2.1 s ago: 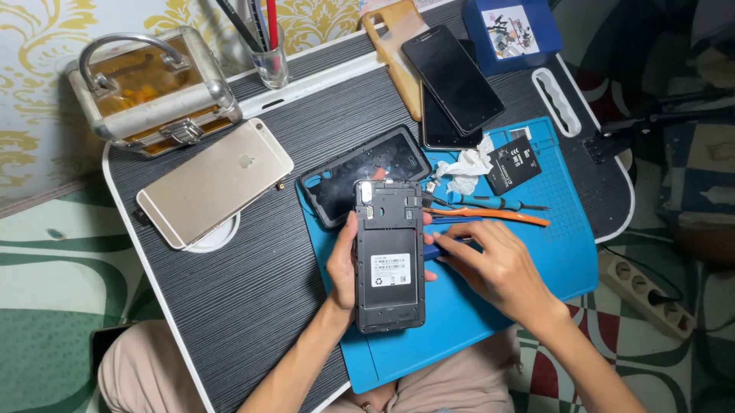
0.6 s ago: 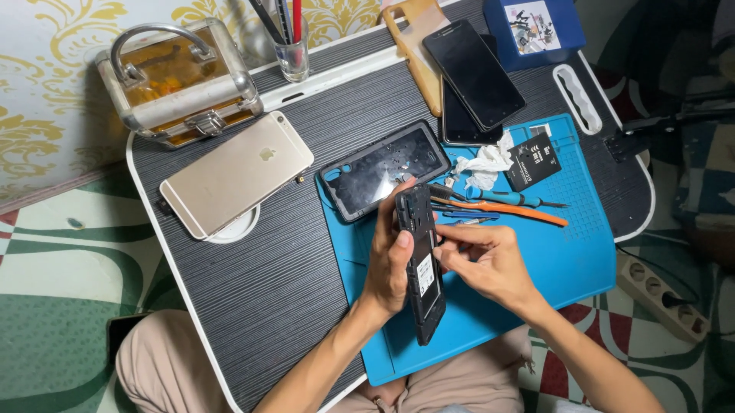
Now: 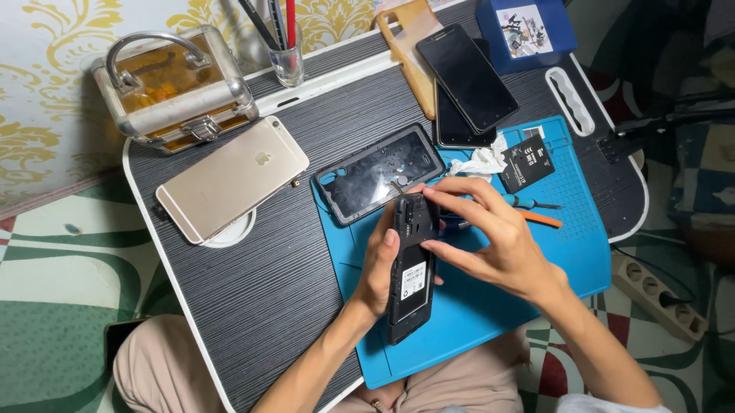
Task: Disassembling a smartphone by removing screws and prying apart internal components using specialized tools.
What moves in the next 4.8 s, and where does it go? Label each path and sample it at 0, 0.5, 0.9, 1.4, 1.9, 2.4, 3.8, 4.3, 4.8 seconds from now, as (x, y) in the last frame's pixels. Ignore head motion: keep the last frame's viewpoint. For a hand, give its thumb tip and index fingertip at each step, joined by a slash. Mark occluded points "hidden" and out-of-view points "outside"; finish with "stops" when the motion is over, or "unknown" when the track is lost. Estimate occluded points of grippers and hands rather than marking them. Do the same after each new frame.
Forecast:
black smartphone with back cover removed: (411, 267) (413, 269) (413, 249) (417, 252) (412, 249) stops
blue-handled screwdriver: (458, 226) (458, 226) (458, 226) (477, 223) (497, 219) (473, 241) (459, 245) stops
left hand: (396, 231)/(421, 187) (391, 229)/(426, 199) (389, 218)/(405, 177) (420, 224)/(431, 221) (406, 224)/(410, 207) (409, 223)/(409, 203) (408, 224)/(413, 209) stops
right hand: (427, 237)/(425, 189) (432, 242)/(426, 200) (479, 219)/(473, 195) (465, 234)/(450, 227) (480, 234)/(504, 195) (454, 239)/(479, 235) (461, 251)/(453, 238) (442, 246)/(456, 235) (443, 244)/(488, 251)

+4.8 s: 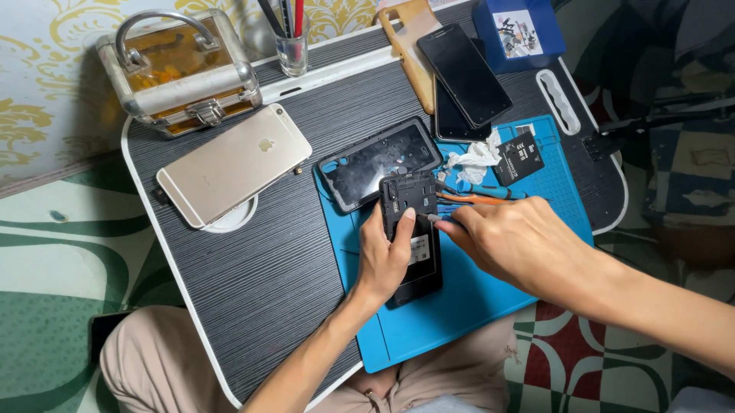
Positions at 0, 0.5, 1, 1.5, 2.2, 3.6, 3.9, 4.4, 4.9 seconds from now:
left hand: (411, 211)/(414, 195) (412, 211)/(416, 201) (409, 212)/(414, 202) (410, 211)/(414, 200) (410, 212)/(412, 202) (410, 211)/(413, 203) (410, 211)/(413, 206) (411, 210)/(415, 189) (404, 219)/(421, 173)
right hand: (445, 228)/(487, 235) (441, 221)/(472, 225) (442, 217)/(453, 192) (450, 219)/(452, 187) (451, 216)/(445, 223) (461, 221)/(442, 214) (455, 212)/(472, 239) (451, 226)/(470, 222) (434, 235)/(444, 225)

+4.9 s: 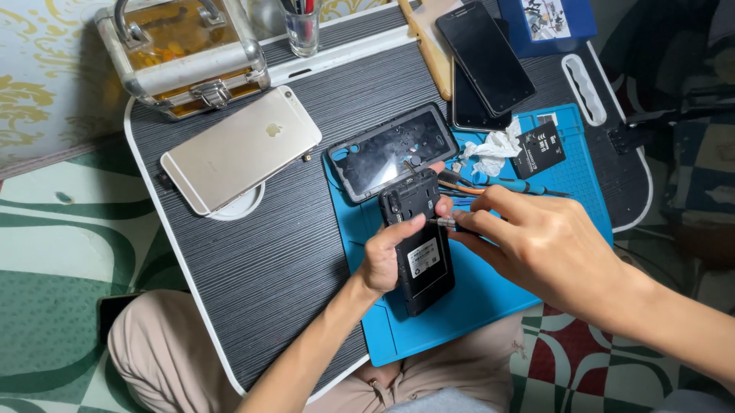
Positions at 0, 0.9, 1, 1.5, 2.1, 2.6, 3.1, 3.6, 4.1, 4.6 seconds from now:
black smartphone with back cover removed: (418, 242) (418, 243) (418, 241) (428, 237) (450, 235) (492, 261) (440, 251) (426, 232) stops
blue-handled screwdriver: (473, 228) (472, 235) (473, 233) (560, 191) (492, 206) (511, 197) (440, 195) (425, 199) (482, 194) (452, 192)
left hand: (421, 214)/(439, 165) (422, 241)/(440, 176) (427, 224)/(440, 171) (426, 203)/(412, 170) (447, 211)/(438, 202) (447, 239)/(436, 204) (419, 249)/(429, 247) (402, 241)/(419, 235) (397, 247)/(410, 231) (400, 249)/(411, 232)
right hand: (452, 232)/(464, 222) (467, 232)/(457, 240) (459, 243)/(458, 233) (561, 179)/(541, 163) (458, 213)/(472, 215) (483, 230)/(482, 219) (412, 231)/(423, 227) (428, 211)/(407, 196) (475, 200)/(456, 193) (440, 194)/(439, 189)

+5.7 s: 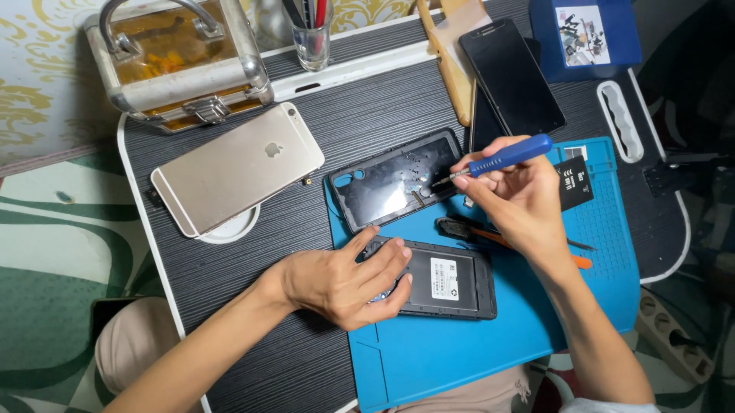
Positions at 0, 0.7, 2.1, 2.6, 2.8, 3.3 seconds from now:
black smartphone with back cover removed: (428, 279) (424, 279) (449, 252) (436, 266) (444, 279) (443, 275)
blue-handled screwdriver: (494, 161) (478, 134) (509, 281) (503, 272) (485, 254) (478, 265)
left hand: (395, 298)/(409, 280) (393, 299)/(407, 281) (383, 206)/(485, 187) (375, 212)/(477, 211) (391, 228)/(485, 219) (396, 219)/(487, 226)
right hand: (458, 180)/(484, 151) (423, 165)/(468, 124) (489, 255)/(495, 246) (466, 267)/(488, 238) (462, 253)/(464, 199) (471, 242)/(471, 201)

